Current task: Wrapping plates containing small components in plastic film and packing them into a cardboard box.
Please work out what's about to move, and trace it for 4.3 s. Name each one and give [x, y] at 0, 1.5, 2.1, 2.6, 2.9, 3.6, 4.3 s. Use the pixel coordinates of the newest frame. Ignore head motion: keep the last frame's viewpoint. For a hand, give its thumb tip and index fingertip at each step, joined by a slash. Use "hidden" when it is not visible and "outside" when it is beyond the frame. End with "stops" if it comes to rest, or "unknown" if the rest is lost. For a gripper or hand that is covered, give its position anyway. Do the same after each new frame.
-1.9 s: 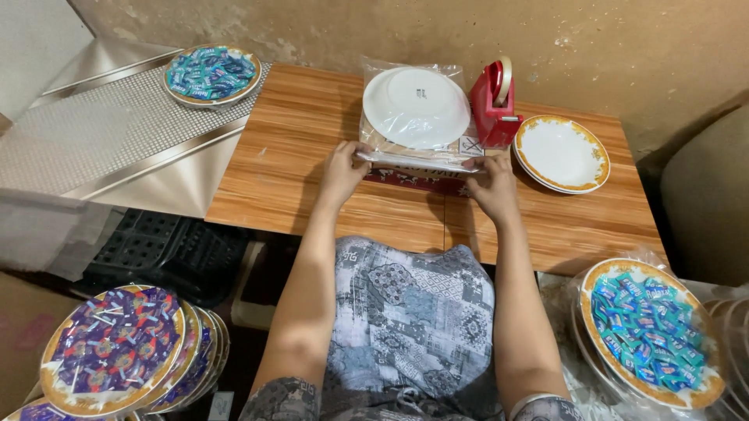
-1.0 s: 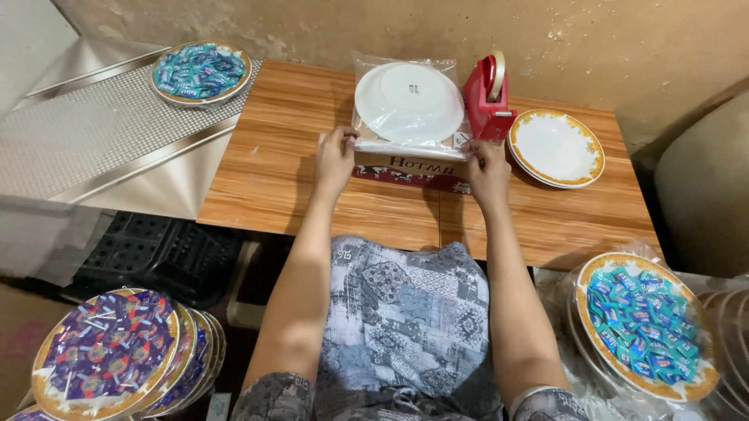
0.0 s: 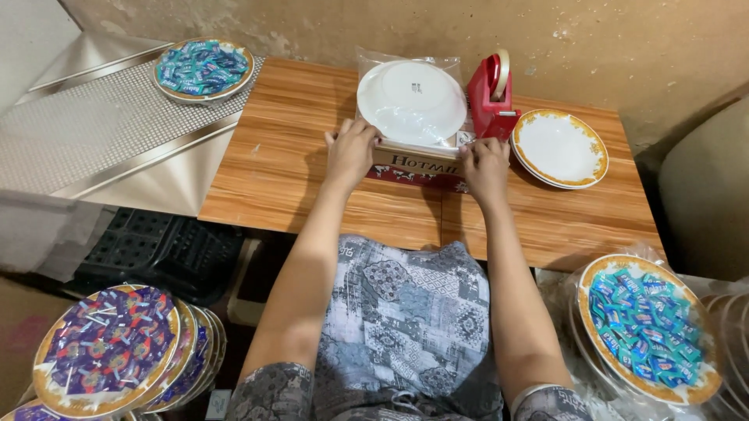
left hand: [374, 142]/[380, 143] [394, 146]/[395, 146] [393, 132]/[391, 127] [414, 146]/[424, 142] [411, 147]/[417, 144] [405, 142]/[411, 137] [401, 141]/[408, 141]
right hand: [462, 149]/[467, 153] [426, 150]/[426, 150] [432, 139]/[443, 139] [430, 139]/[442, 140] [432, 145]/[433, 138] [432, 142]/[432, 140] [444, 135]/[447, 130]

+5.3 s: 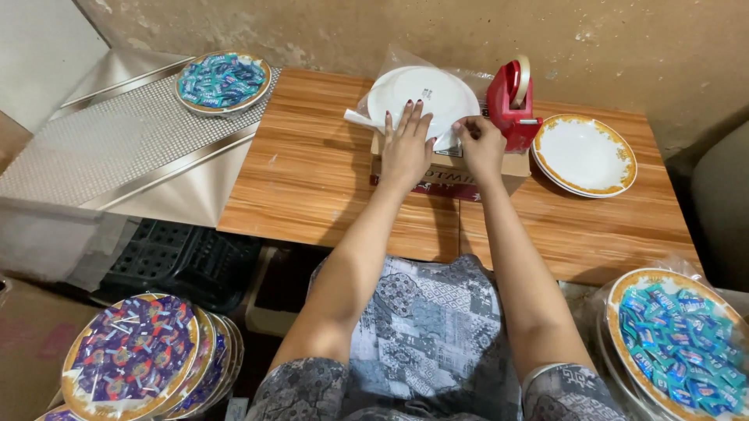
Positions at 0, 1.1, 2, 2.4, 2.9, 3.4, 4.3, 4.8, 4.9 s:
strip of clear tape: hidden [526, 114] [528, 119] [526, 135] [527, 138] [544, 139] [456, 113] stops
left hand: [431, 137]/[432, 117] [428, 136]/[434, 111] [428, 136]/[431, 133] [429, 135]/[429, 128] [429, 134]/[430, 128] [428, 134]/[428, 129] [430, 136]/[428, 136] stops
right hand: [457, 124]/[460, 122] [540, 104]/[542, 114] [539, 107]/[534, 111] [534, 131]/[531, 127] [532, 130]/[528, 135] [538, 136]/[538, 140] [448, 122]/[451, 122] stops

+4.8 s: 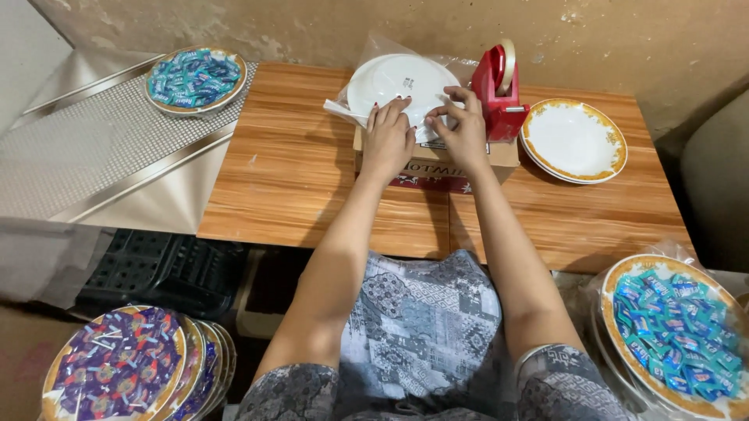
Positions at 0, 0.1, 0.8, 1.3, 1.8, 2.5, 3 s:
left hand: [413, 129]/[410, 131] [414, 129]/[410, 131] [412, 128]/[408, 127] [409, 126]/[407, 118] [359, 121]/[360, 118] [412, 145]/[409, 133] [404, 156]/[406, 135]
right hand: [429, 120]/[432, 116] [429, 119]/[431, 116] [421, 105]/[445, 100] [417, 129]/[413, 120] [426, 125]/[426, 102] [432, 122]/[435, 112] [427, 131]/[425, 123]

